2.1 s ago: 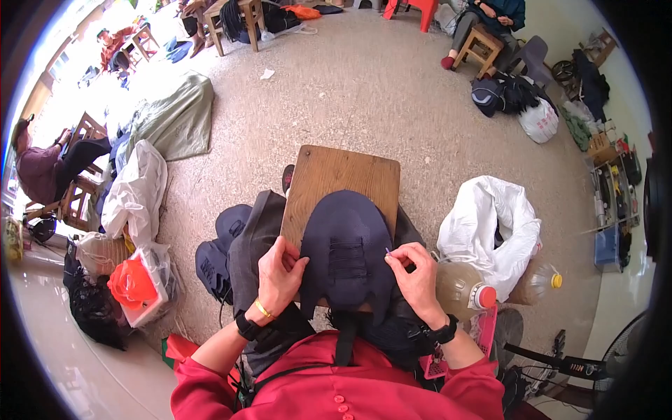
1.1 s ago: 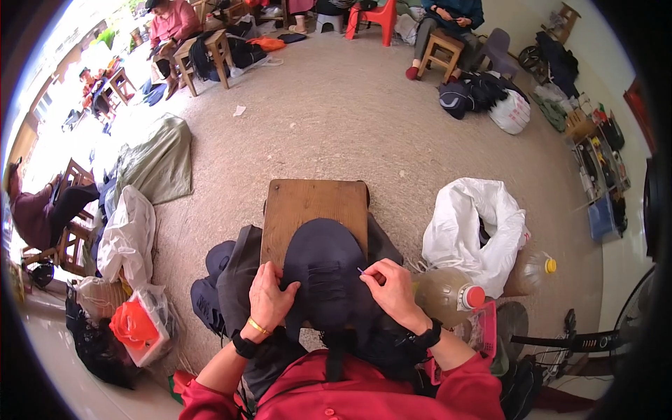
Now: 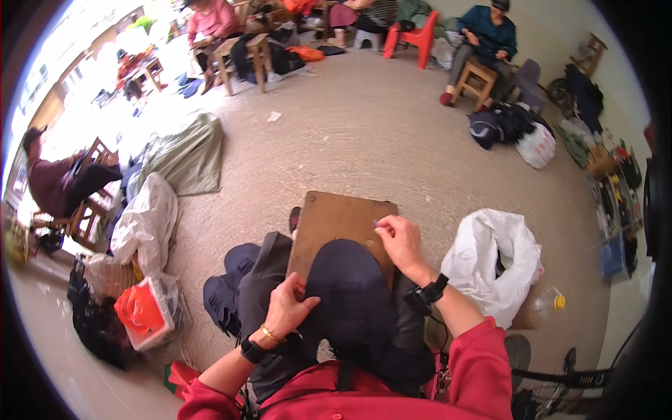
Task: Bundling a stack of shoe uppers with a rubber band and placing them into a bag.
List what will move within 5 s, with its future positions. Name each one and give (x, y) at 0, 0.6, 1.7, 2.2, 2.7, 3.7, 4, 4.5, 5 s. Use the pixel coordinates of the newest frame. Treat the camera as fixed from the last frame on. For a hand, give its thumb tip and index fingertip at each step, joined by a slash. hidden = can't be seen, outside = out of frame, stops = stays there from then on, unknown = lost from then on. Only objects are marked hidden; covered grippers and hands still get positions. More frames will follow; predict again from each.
navy laced shoe upper: (346, 292) (352, 294) (362, 307) (356, 308) (359, 313) (326, 286) (263, 252) (203, 249) (240, 261)
left hand: (318, 299)/(302, 290) (331, 298)/(318, 287) (330, 319)/(326, 311) (329, 315)/(318, 310) (336, 317)/(321, 307) (308, 309)/(300, 282) (243, 277)/(237, 256) (194, 260)/(191, 251) (231, 269)/(228, 262)
right hand: (378, 227)/(381, 225) (388, 219)/(391, 215) (384, 286)/(381, 280) (377, 297)/(375, 290) (377, 300)/(382, 284) (357, 285)/(357, 265) (331, 267)/(327, 252) (252, 243)/(250, 234) (265, 247)/(265, 238)

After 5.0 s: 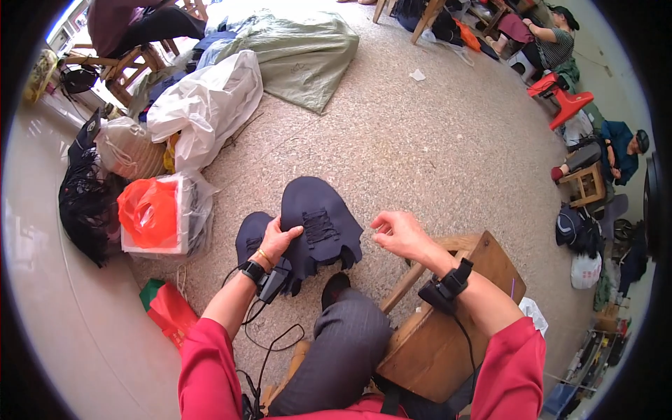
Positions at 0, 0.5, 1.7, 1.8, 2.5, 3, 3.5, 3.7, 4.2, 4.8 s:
navy laced shoe upper: (318, 223) (322, 231) (327, 231) (327, 233) (334, 236) (322, 220) (327, 200) (400, 263) (442, 344) (450, 353)
stack of navy shoe uppers: (328, 258) (328, 258) (323, 223) (324, 224) (325, 226) (319, 210) (501, 306) hidden outside outside
left hand: (302, 227)/(300, 214) (306, 238)/(298, 222) (316, 241)/(292, 232) (319, 243)/(295, 234) (327, 248)/(317, 239) (315, 235)/(305, 221) (317, 227)/(322, 179) (371, 285)/(380, 240) (428, 344)/(427, 303) (437, 343)/(425, 306)
right hand: (375, 238)/(375, 223) (356, 266)/(346, 250) (357, 276)/(347, 248) (357, 275)/(347, 249) (361, 274)/(352, 248) (341, 216)/(345, 208) (465, 158)/(428, 168) (514, 267)/(470, 251) (474, 367)/(474, 343) (462, 376)/(484, 352)

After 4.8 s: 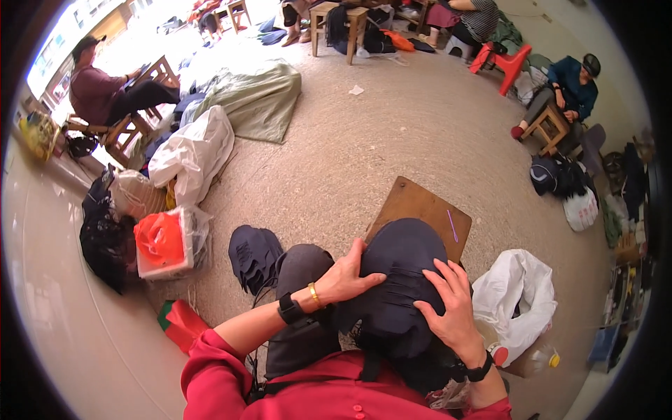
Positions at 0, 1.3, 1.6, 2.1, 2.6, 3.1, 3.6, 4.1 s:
navy laced shoe upper: (399, 283) (401, 292) (404, 292) (413, 306) (423, 293) (430, 298) (422, 292) (421, 293)
stack of navy shoe uppers: (399, 290) (398, 294) (396, 295) (407, 305) (415, 295) (423, 299) (415, 294) (414, 294)
left hand: (384, 277)/(367, 250) (302, 234)/(289, 226) (231, 249)/(218, 249) (247, 271)/(228, 272) (246, 264)/(233, 267) (242, 269)/(235, 268) (243, 269)/(234, 263) (253, 266)/(236, 264)
right hand: (420, 304)/(429, 273) (421, 312)/(428, 282) (425, 312)/(432, 282) (432, 309)/(442, 283) (430, 310)/(444, 286) (440, 315)/(453, 293) (431, 311)/(443, 286) (430, 309)/(443, 286)

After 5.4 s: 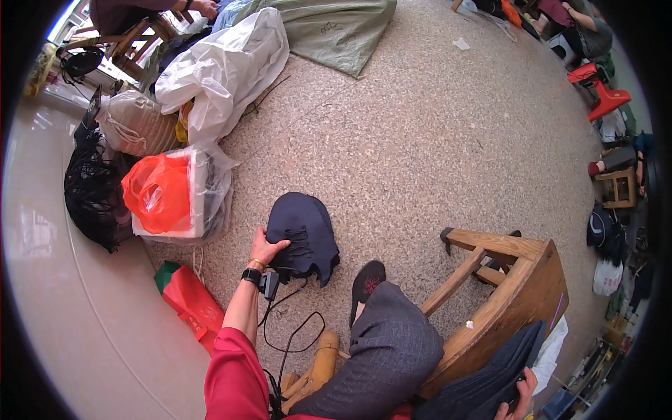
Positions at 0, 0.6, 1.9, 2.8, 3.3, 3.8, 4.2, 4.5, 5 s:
stack of navy shoe uppers: (492, 375) (497, 377) (501, 394) (504, 405) (526, 395) (555, 401) stops
stack of navy shoe uppers: (301, 237) (315, 239) (545, 295) hidden (511, 407) (515, 407) outside outside outside
left hand: (288, 244)/(265, 232) (299, 244)/(295, 237) (371, 247)/(355, 160) outside (479, 368)/(493, 332) (476, 369)/(486, 336) (480, 381)/(483, 335) (488, 384)/(494, 332) (494, 380)/(500, 349)
right hand: (503, 400)/(521, 377) (500, 396)/(514, 384) (490, 390)/(513, 369) (492, 390)/(521, 369) (494, 390)/(518, 376) (514, 411)/(529, 393) outside/(530, 403) (514, 410)/(532, 396) (514, 406)/(526, 391)

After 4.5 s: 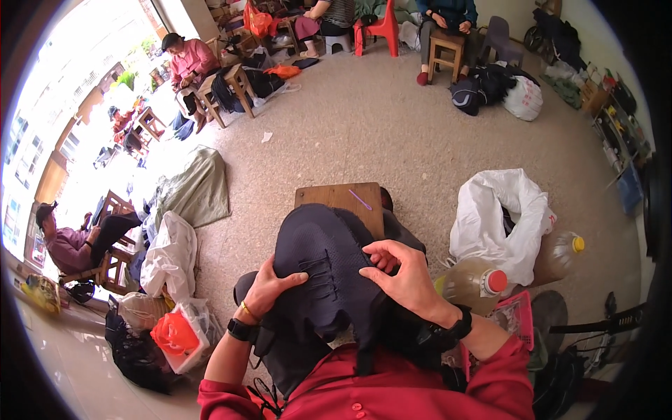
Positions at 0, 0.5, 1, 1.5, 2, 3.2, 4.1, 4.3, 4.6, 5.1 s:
stack of navy shoe uppers: (323, 271) (322, 268) (324, 268) (313, 272) (296, 277) (324, 277) (323, 274) (333, 270) (340, 276) (339, 279)
left hand: (306, 275)/(298, 253) (308, 270)/(280, 255) (313, 268)/(298, 269) (295, 270)/(292, 251) (247, 286)/(261, 256) (288, 269)/(284, 267) (284, 259)/(270, 249) (308, 272)/(302, 256) (313, 273)/(316, 263) (310, 264)/(317, 253)
right hand: (362, 272)/(368, 251) (354, 270)/(362, 254) (331, 299)/(332, 268) (330, 332)/(321, 286) (347, 312)/(331, 298) (354, 282)/(367, 245) (348, 279)/(359, 246) (347, 278)/(358, 244) (413, 281)/(409, 263) (464, 337)/(464, 335)

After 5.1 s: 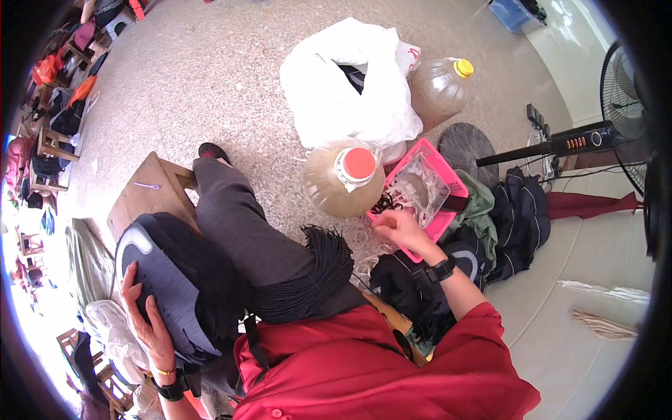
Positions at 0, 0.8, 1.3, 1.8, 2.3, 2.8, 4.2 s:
stack of navy shoe uppers: (178, 286) (175, 286) (178, 288) (175, 284) (172, 282) (171, 284) (164, 297)
white rubber band: hidden hidden hidden (361, 249) (371, 210) (392, 159) (156, 267)
left hand: (144, 298)/(140, 283) (140, 306)/(137, 298) (138, 306)/(136, 299) (141, 301)/(138, 294) (150, 299)/(144, 288) (157, 298)/(147, 288) (165, 285)/(147, 283)
right hand: (376, 229)/(375, 226) (366, 239)/(369, 229) (362, 241)/(365, 233) (360, 241)/(361, 241) (376, 210)/(374, 210) (404, 159)/(400, 158) (166, 280)/(157, 269)

